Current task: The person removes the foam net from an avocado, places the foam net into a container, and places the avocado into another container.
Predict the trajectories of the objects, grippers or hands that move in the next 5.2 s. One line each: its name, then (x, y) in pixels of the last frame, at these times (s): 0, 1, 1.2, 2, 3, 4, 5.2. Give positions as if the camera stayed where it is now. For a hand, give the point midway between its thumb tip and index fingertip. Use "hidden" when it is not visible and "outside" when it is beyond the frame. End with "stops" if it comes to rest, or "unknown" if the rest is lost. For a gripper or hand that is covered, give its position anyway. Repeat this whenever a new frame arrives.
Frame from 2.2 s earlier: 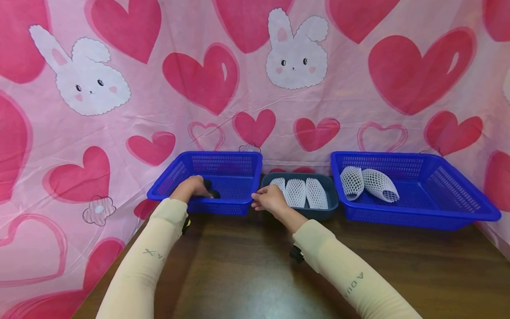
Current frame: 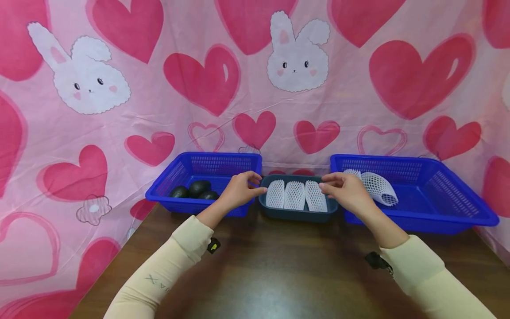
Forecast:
left hand: (264, 186) (307, 201) (318, 203) (339, 205) (345, 203) stops
right hand: (322, 184) (375, 178) (383, 178) (388, 178) (384, 179) (383, 182) unknown

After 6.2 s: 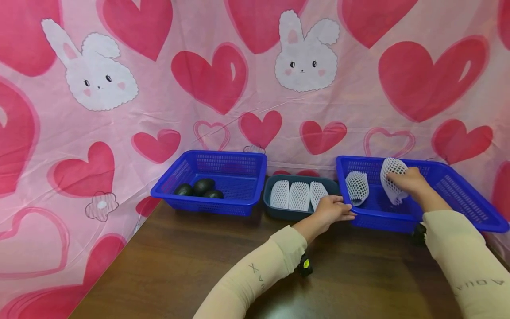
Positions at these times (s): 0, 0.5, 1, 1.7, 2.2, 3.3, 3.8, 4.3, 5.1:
white foam net sleeve: hidden (389, 175) (376, 179) (348, 195) (326, 210) (306, 234) (304, 239) stops
dark green avocado: hidden (389, 171) (376, 175) (348, 193) (326, 208) (304, 234) (303, 239) stops
left hand: (350, 204) (349, 207) (337, 205) (308, 203) (295, 207) (282, 225) (284, 232) (284, 234) (288, 235)

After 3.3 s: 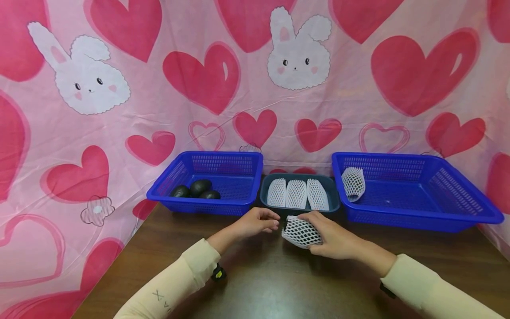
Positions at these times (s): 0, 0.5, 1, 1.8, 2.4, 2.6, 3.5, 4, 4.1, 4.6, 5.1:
left hand: (279, 224) (281, 231) (281, 233) (285, 234) (286, 235) (287, 235) (295, 237) stops
right hand: (303, 234) (300, 240) (301, 238) (302, 238) (308, 239) stops

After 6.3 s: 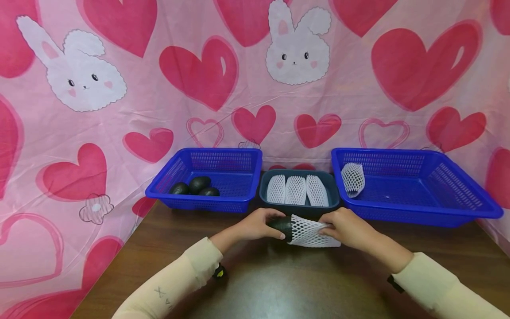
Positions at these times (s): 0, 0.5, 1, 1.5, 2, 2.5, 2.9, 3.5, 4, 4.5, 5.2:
white foam net sleeve: (312, 232) (320, 228) (325, 224) (324, 214) (311, 197) (299, 182) (292, 178) (286, 182) (283, 184) stops
dark green avocado: (284, 228) (282, 226) (281, 225) (279, 225) (278, 227) stops
left hand: (286, 229) (282, 226) (280, 225) (277, 226) (276, 226) (276, 227) (275, 227) stops
right hand: (319, 235) (328, 230) (334, 226) (333, 216) (323, 200) (309, 185) (300, 183) (293, 189) (292, 193) (294, 184) (286, 192)

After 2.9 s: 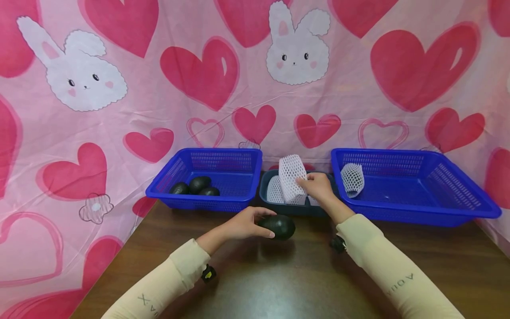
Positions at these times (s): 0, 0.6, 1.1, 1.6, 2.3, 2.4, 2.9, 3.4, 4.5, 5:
white foam net sleeve: (292, 178) (286, 182) (283, 184) (284, 185) (282, 186) (282, 186) (281, 187) (283, 186) (289, 184) (289, 184)
dark green avocado: (277, 227) (276, 226) (275, 225) (275, 225) (274, 226) (274, 226) (274, 225) (274, 225) (271, 219) (255, 195)
left hand: (275, 227) (274, 226) (273, 225) (272, 226) (272, 226) (272, 226) (272, 226) (272, 225) (268, 219) (252, 194)
right hand: (300, 183) (293, 189) (292, 193) (294, 184) (286, 192) (284, 193) (282, 196) (285, 189) (290, 179) (286, 180)

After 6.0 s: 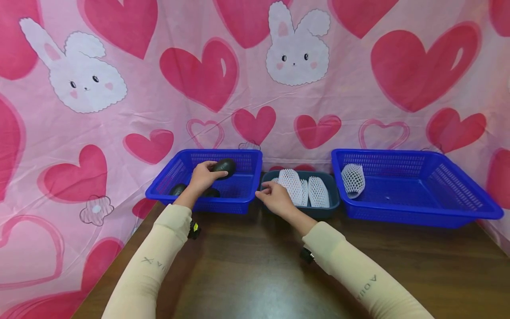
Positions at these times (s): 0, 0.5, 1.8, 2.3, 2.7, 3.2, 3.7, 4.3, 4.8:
dark green avocado: (223, 168) (223, 171) (226, 181) (225, 182) (224, 183) stops
left hand: (221, 168) (221, 171) (222, 180) (220, 182) (220, 182) (220, 179) (225, 172) (231, 168) (243, 169)
right hand: (258, 189) (255, 190) (253, 191) (254, 191) (254, 190) (254, 191) (262, 190) (281, 181) (312, 170)

